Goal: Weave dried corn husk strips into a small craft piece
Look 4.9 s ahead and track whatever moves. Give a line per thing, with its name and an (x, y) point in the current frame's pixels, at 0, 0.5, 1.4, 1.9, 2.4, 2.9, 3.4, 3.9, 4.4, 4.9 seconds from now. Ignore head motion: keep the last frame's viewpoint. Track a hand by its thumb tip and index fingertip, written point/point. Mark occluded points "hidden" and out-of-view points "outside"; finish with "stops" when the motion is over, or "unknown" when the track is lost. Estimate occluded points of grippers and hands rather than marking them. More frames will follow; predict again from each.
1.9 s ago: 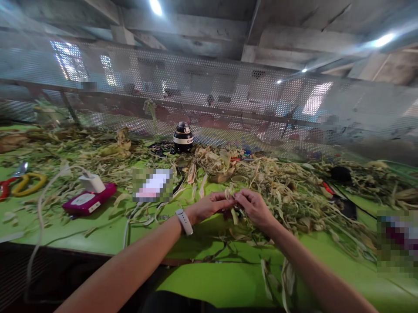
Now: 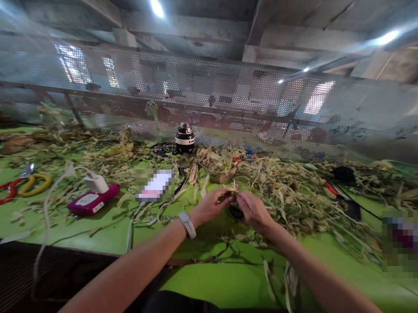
small woven corn husk piece: (233, 193) (234, 194) (233, 197) (227, 197) (230, 201) (231, 198) (232, 211) (234, 208) (235, 197) (234, 198)
left hand: (236, 199)/(240, 195) (235, 200)/(239, 198) (233, 201)/(242, 203) (226, 192)/(227, 201) (229, 198)/(227, 208) (233, 198)/(229, 206) (237, 214)/(229, 222) (237, 208)/(236, 220) (234, 200)/(235, 204) (239, 208)/(238, 210)
right hand: (238, 197)/(237, 206) (238, 199)/(239, 209) (245, 190)/(250, 202) (234, 198)/(239, 208) (237, 194)/(243, 206) (245, 199)/(249, 213) (233, 201)/(239, 215) (243, 192)/(247, 209) (238, 196)/(247, 208) (237, 196)/(242, 208)

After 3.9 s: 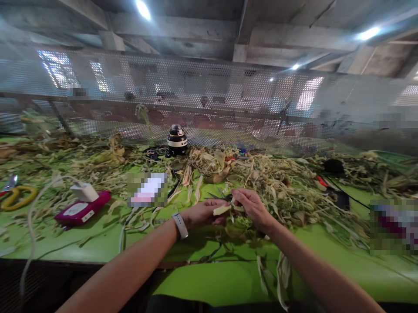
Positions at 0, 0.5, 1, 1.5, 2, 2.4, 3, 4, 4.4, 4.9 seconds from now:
small woven corn husk piece: (226, 207) (227, 196) (226, 197) (226, 198) (228, 205) (227, 205) (228, 200) (228, 196) (213, 181) (214, 182)
left hand: (229, 206)/(229, 218) (226, 199)/(228, 202) (231, 207)/(231, 208) (230, 206)/(232, 207) (233, 217)/(235, 217) (232, 215)/(236, 215) (232, 208)/(234, 215) (231, 203)/(228, 209) (213, 180)/(214, 184) (208, 180)/(209, 177)
right hand: (234, 190)/(239, 207) (229, 194)/(239, 206) (229, 195)/(235, 206) (229, 195)/(237, 206) (228, 200)/(237, 211) (228, 199)/(234, 210) (229, 196)/(236, 206) (231, 192)/(232, 191) (258, 174)/(259, 174) (230, 200)/(229, 194)

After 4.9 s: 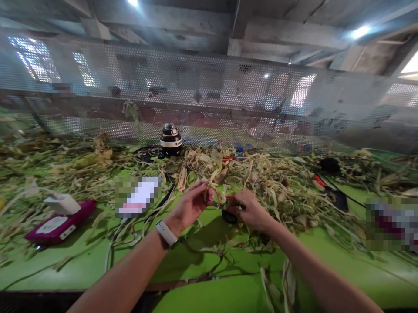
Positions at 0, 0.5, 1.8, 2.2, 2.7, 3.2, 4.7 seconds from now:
small woven corn husk piece: (213, 189) (199, 179) (187, 180) (193, 179) (200, 182) stops
left hand: (206, 186)/(206, 183) (193, 178)/(193, 178) (182, 174)/(181, 177) (189, 178)/(191, 177) (197, 183)/(198, 180) (205, 184)/(203, 182) (211, 186)/(204, 183)
right hand: (230, 206)/(228, 199) (245, 190)/(242, 194) (256, 184)/(252, 183) (243, 198)/(240, 201) (243, 192)/(239, 194) (235, 177)/(233, 178) (213, 190)/(217, 197)

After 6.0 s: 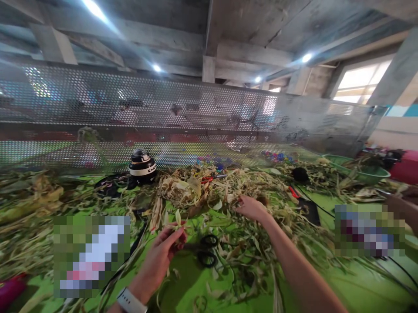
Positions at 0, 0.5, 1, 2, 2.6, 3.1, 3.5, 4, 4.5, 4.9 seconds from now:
pale corn husk strip: (218, 206) (218, 206) (218, 206) (218, 206) (212, 209) (192, 228) (190, 227) (194, 233) (183, 243) (191, 245)
left hand: (184, 231)/(183, 230) (185, 231)/(182, 229) (184, 230)/(182, 228) (185, 229)/(183, 227) (186, 228)/(183, 226) (179, 223)/(178, 220) (196, 239)/(188, 226) (192, 234)/(187, 224) (189, 231)/(182, 223) (194, 236)/(190, 226)
right hand: (239, 209)/(239, 205) (257, 179)/(257, 177) (253, 194)/(250, 194) (236, 192)/(231, 187) (220, 202)/(219, 204) (203, 213)/(199, 215) (199, 211)/(198, 212) (194, 218)/(195, 219) (191, 229)/(194, 235) (200, 233)/(202, 237)

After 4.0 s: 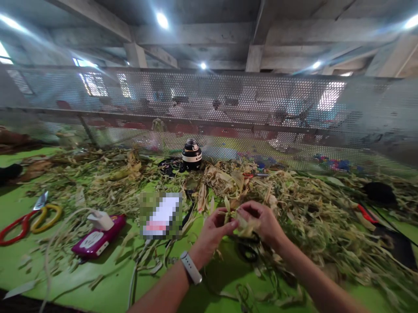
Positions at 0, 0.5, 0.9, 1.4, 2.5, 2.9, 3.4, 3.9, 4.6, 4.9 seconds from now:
small woven corn husk piece: (229, 215) (225, 213) (231, 217) (232, 218) (238, 222) (239, 223) (240, 224) (241, 225) (218, 208) (218, 205)
pale corn husk strip: (245, 225) (233, 230) (240, 235) (244, 240) (249, 245) (249, 245) (246, 247) (245, 248) (276, 266) (305, 282)
left hand: (238, 224)/(231, 214) (236, 222)/(227, 212) (240, 228)/(234, 217) (241, 229)/(234, 218) (243, 231)/(239, 224) (243, 233)/(238, 223) (245, 236)/(240, 225) (240, 237)/(241, 227) (225, 216)/(221, 210) (226, 214)/(220, 203)
right hand: (239, 210)/(239, 212) (235, 220)/(236, 226) (243, 226)/(243, 231) (243, 230)/(241, 232) (242, 232)/(239, 234) (241, 234)/(238, 236) (242, 236)/(241, 240) (243, 237)/(245, 244) unknown

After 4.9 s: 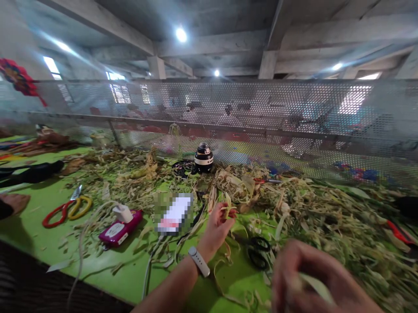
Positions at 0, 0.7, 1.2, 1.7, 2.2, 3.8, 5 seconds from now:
small woven corn husk piece: (228, 208) (226, 208) (215, 202) (223, 209) (231, 211) (258, 241) (264, 268)
pale corn husk strip: (313, 285) (242, 229) (240, 214) (245, 230) (250, 238) hidden hidden
left hand: (235, 218)/(230, 206) (237, 213)/(229, 208) (223, 203)/(219, 202) (233, 210)/(226, 205) (231, 209)/(232, 208) (257, 246)/(260, 247) (260, 273)/(266, 274)
right hand: (287, 297)/(287, 292) (241, 240)/(245, 245) (257, 220)/(257, 233) (265, 211)/(266, 206) (243, 226)/(244, 231) unknown

